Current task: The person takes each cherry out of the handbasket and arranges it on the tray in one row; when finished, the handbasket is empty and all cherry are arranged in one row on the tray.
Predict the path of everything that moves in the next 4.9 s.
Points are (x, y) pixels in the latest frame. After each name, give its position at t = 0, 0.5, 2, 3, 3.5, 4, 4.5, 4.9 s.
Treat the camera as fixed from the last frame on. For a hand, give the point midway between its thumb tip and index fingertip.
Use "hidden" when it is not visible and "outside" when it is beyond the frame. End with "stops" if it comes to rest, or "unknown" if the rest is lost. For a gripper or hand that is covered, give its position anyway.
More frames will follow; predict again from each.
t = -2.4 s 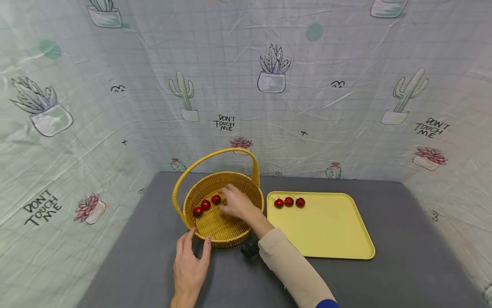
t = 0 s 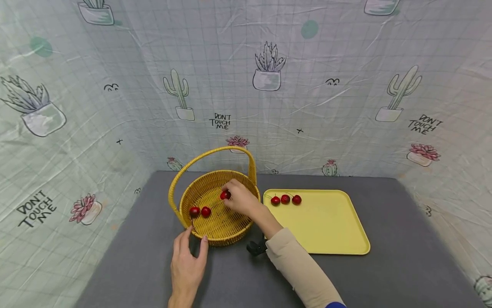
red cherry: (225, 195) (237, 192) (293, 192) (309, 198) stops
right hand: (221, 196) (233, 193) (289, 194) (306, 198) (306, 199) (307, 198) (304, 192) (296, 187)

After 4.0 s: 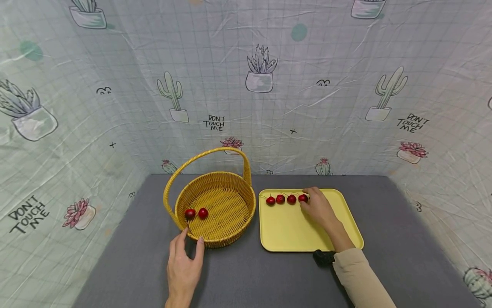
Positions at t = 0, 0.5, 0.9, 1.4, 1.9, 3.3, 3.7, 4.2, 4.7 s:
right hand: (301, 197) (298, 191) (290, 187) (268, 185) (245, 188) (212, 200) (206, 203) (201, 209) (200, 215)

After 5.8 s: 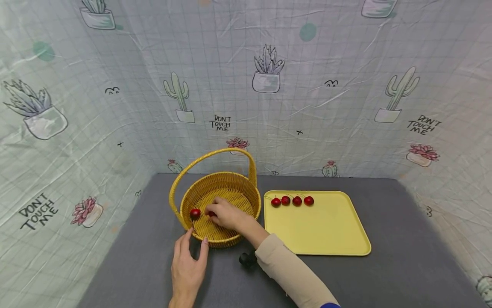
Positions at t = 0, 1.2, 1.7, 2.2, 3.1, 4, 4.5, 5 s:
red cherry: (211, 214) (243, 199) (260, 196) (281, 194) (315, 196) (321, 202) stops
right hand: (206, 217) (239, 201) (256, 198) (276, 195) (313, 196) (320, 201) (320, 201) (318, 197)

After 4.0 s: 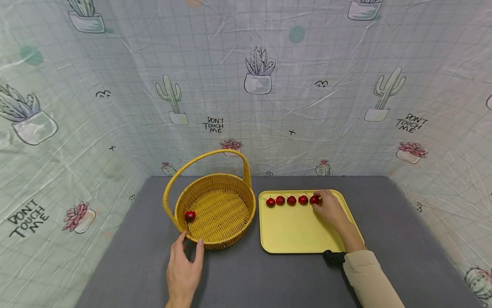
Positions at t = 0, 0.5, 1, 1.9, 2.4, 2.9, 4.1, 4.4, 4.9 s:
right hand: (314, 200) (314, 199) (312, 196) (296, 186) (278, 182) (256, 183) (218, 195) (210, 200) (200, 207)

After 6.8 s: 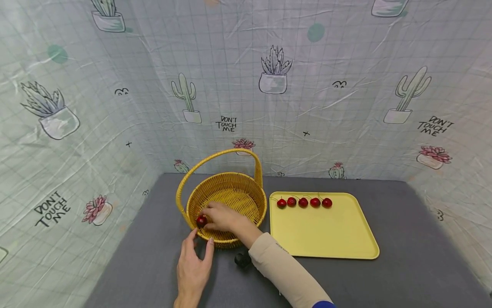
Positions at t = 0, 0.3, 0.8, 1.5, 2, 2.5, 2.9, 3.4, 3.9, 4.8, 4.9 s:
red cherry: (201, 221) (201, 221) (205, 223) (214, 215) (228, 204) (243, 197) (257, 193) (280, 192) (304, 195) (338, 197) (339, 198)
right hand: (200, 223) (198, 225) (201, 227) (208, 219) (222, 207) (238, 199) (253, 194) (276, 194) (301, 196) (334, 198) (336, 199)

